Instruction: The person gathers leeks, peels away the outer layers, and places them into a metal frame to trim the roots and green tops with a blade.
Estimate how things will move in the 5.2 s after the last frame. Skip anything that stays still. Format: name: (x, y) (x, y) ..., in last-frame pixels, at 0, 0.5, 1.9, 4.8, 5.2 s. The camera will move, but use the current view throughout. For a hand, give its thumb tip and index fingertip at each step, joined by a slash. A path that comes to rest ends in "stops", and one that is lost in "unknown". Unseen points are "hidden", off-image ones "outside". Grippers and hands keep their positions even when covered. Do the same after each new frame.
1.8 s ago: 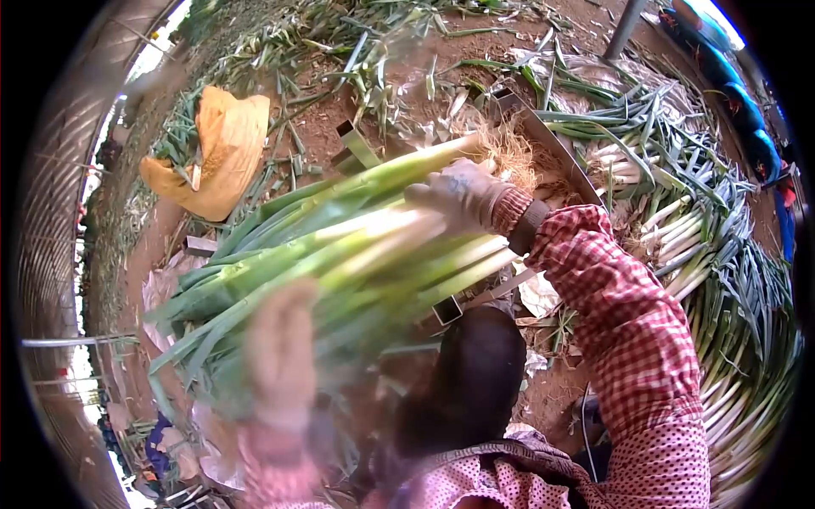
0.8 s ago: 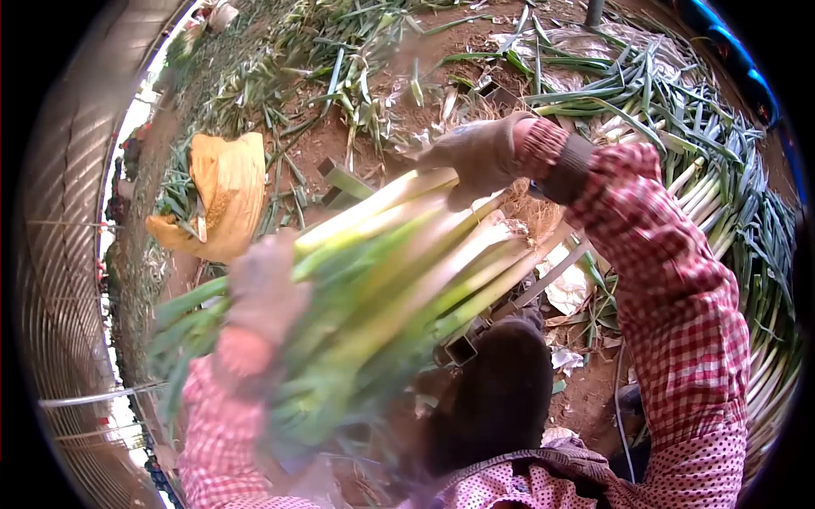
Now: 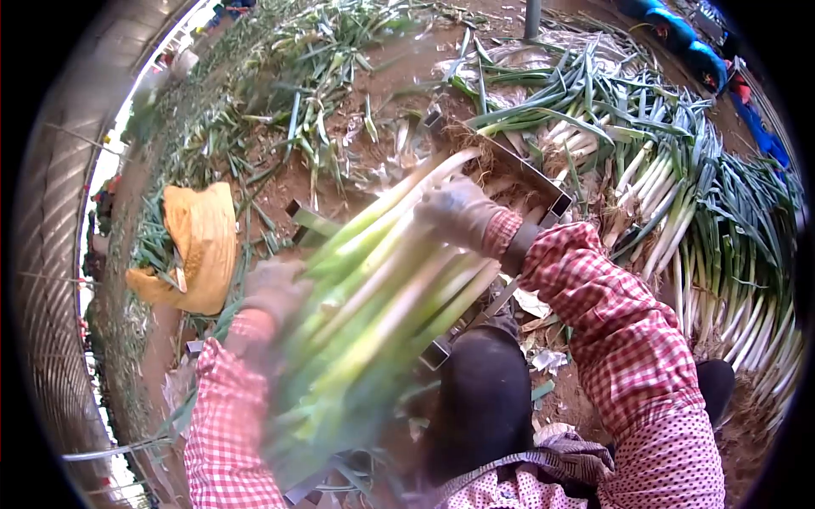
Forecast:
left hand: (310, 283)/(303, 264) (370, 357)/(355, 335) (371, 338)/(364, 306) (360, 343)/(312, 320) (678, 314)/(669, 301)
right hand: (429, 221)/(433, 220) (478, 201)/(479, 185) (477, 215)/(471, 198) (656, 290)/(644, 292) (654, 294)/(654, 301)

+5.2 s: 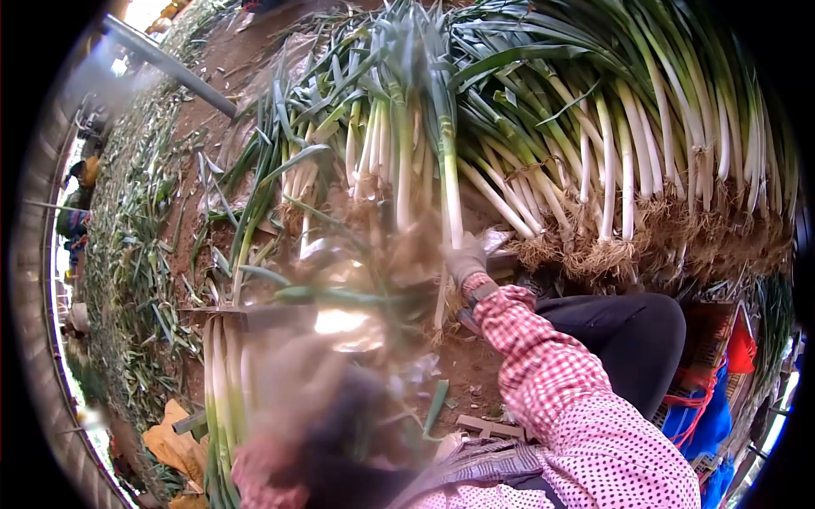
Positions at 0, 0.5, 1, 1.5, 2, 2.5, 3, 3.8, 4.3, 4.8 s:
small bunch of peeled leeks: (448, 159) (438, 195) (410, 283) (439, 347) (167, 488) (242, 463) (262, 437) (267, 427) (270, 436) (271, 438)
left hand: (332, 358)/(326, 345) (433, 243)/(447, 250) (423, 303)/(432, 306) (498, 352)/(495, 336) (149, 476)/(125, 475) (261, 494)/(255, 478) (275, 456)/(266, 458) (312, 457)/(306, 456) outside outside
right hand: (444, 247)/(460, 245) (433, 297)/(432, 286) (441, 387)/(445, 374) (546, 478)/(554, 452) outside/(300, 495) (242, 374)/(239, 367) (254, 338)/(251, 335) (256, 359)/(254, 353) (269, 366)/(253, 352) (261, 360)/(253, 352)

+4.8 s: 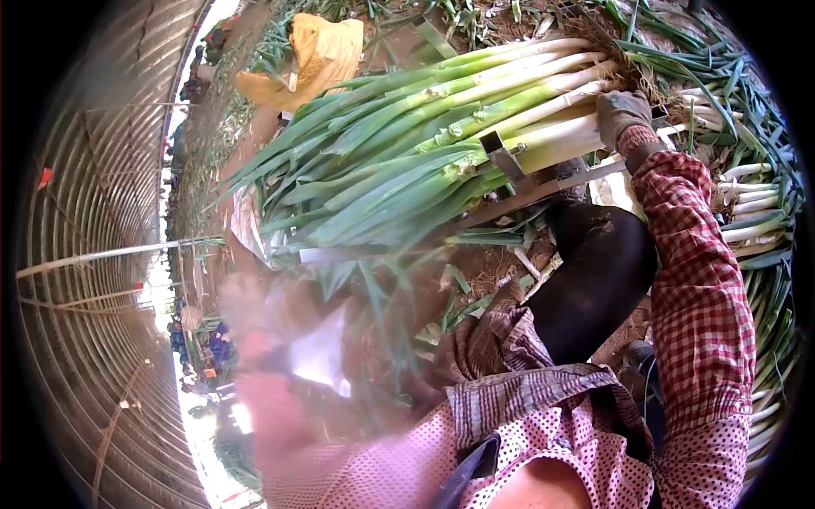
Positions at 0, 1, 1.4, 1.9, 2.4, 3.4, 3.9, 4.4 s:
small bunch of peeled leeks: (497, 150) (508, 140) (512, 131) hidden hidden hidden hidden hidden
larger handful of peeled leeks: hidden hidden hidden hidden hidden (730, 194) (654, 124) (659, 124)
thin single leek: hidden hidden hidden (745, 267) (745, 267) (741, 285) (703, 184) (703, 184)
left hand: (280, 275)/(271, 275) (427, 167)/(417, 177) (443, 149)/(434, 151) (440, 151)/(430, 150) (691, 169)/(689, 169) (693, 238)/(688, 238) (626, 195)/(622, 196) (652, 207)/(649, 206)
right hand: (611, 130)/(610, 116) (611, 118)/(610, 111) (592, 90)/(593, 80) (643, 182)/(651, 171) (721, 263)/(724, 265) (727, 272)/(717, 275) (714, 222)/(721, 226) (755, 291)/(751, 289)

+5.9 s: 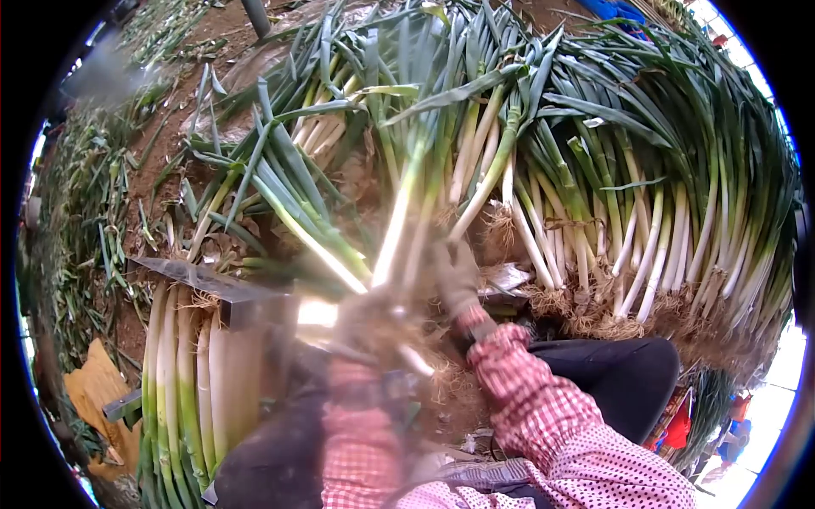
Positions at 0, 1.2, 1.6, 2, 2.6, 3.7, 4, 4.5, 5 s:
larger handful of peeled leeks: (350, 235) (316, 229) (290, 246) (304, 244) (300, 234) (389, 362) (402, 361) (402, 336) (383, 320)
single pale leek: hidden (487, 114) (492, 133) (466, 133) (466, 133) hidden hidden hidden hidden
left hand: (383, 296)/(389, 285) (356, 286)/(352, 273) (337, 294)/(341, 287) (356, 287)/(350, 281) (355, 281)/(356, 271) (410, 397)/(445, 356) (445, 367)/(463, 347) (434, 352)/(458, 329) (413, 343)/(437, 329)
right hand: (424, 255)/(429, 251) (389, 207)/(418, 186) (506, 193)/(513, 171) (412, 201)/(437, 169) (434, 191)/(436, 192) (484, 443)/(485, 409) (504, 440)/(510, 428) (501, 466)/(499, 465) (592, 460)/(611, 425)

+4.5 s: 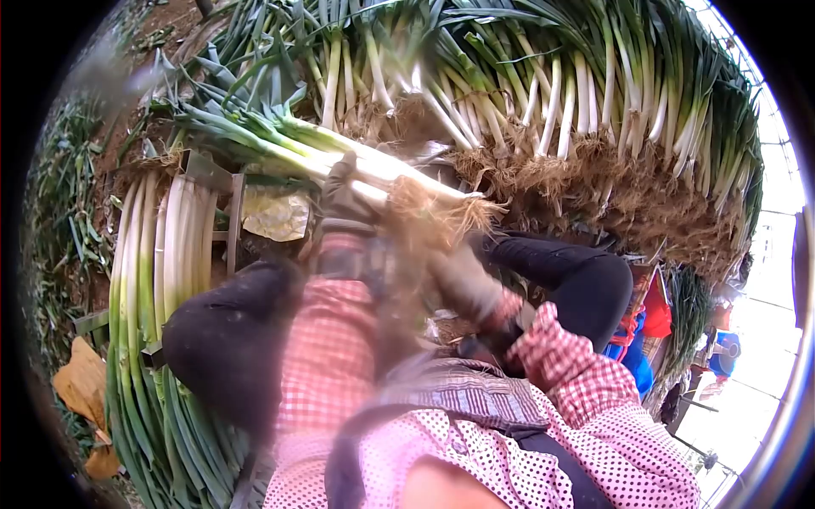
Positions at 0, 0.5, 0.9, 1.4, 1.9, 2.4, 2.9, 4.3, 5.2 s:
larger handful of peeled leeks: (318, 150) (306, 152) (324, 177) (386, 195) hidden (136, 345) (147, 324) (136, 320) hidden
left hand: (344, 154)/(367, 146) (331, 167)/(354, 158) (400, 215)/(409, 217) (312, 196)/(363, 159) unknown
right hand: (427, 252)/(429, 262) (530, 237)/(539, 205) (387, 249)/(395, 218) (505, 278)/(502, 254) (449, 190)/(395, 66) (157, 239)/(134, 243) (165, 210)/(147, 206) (134, 225)/(142, 220) (299, 122)/(311, 128)

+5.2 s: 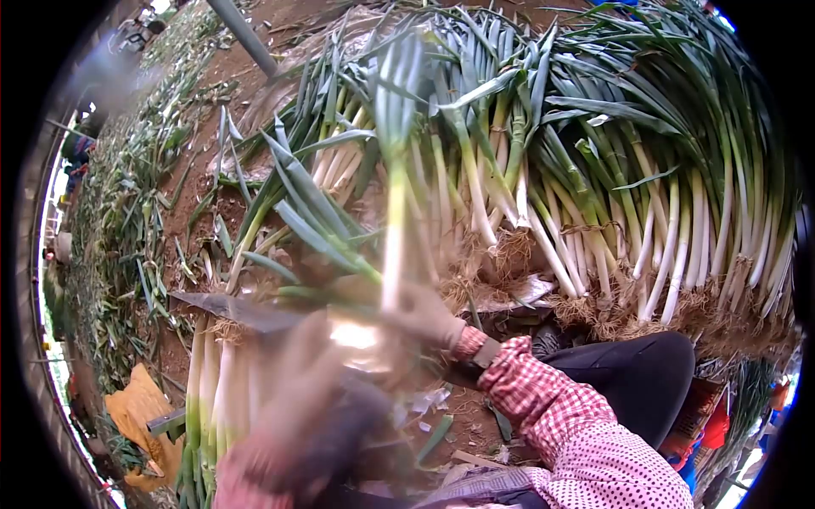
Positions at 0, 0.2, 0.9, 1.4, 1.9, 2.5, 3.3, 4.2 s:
pair of peeled leeks: (396, 197) (397, 239) (412, 242) (426, 310) (518, 426) hidden (180, 419) (187, 435)
left hand: (341, 356)/(326, 332) (428, 318)/(423, 320) (409, 329)/(402, 329) (465, 381)/(467, 384) (509, 385)/(517, 372) unknown
right hand: (389, 288)/(404, 288) (457, 220)/(477, 218) (435, 330)/(443, 315) (454, 421)/(475, 392) outside/(569, 489) outside (175, 327)/(179, 326) (191, 351)/(193, 344)

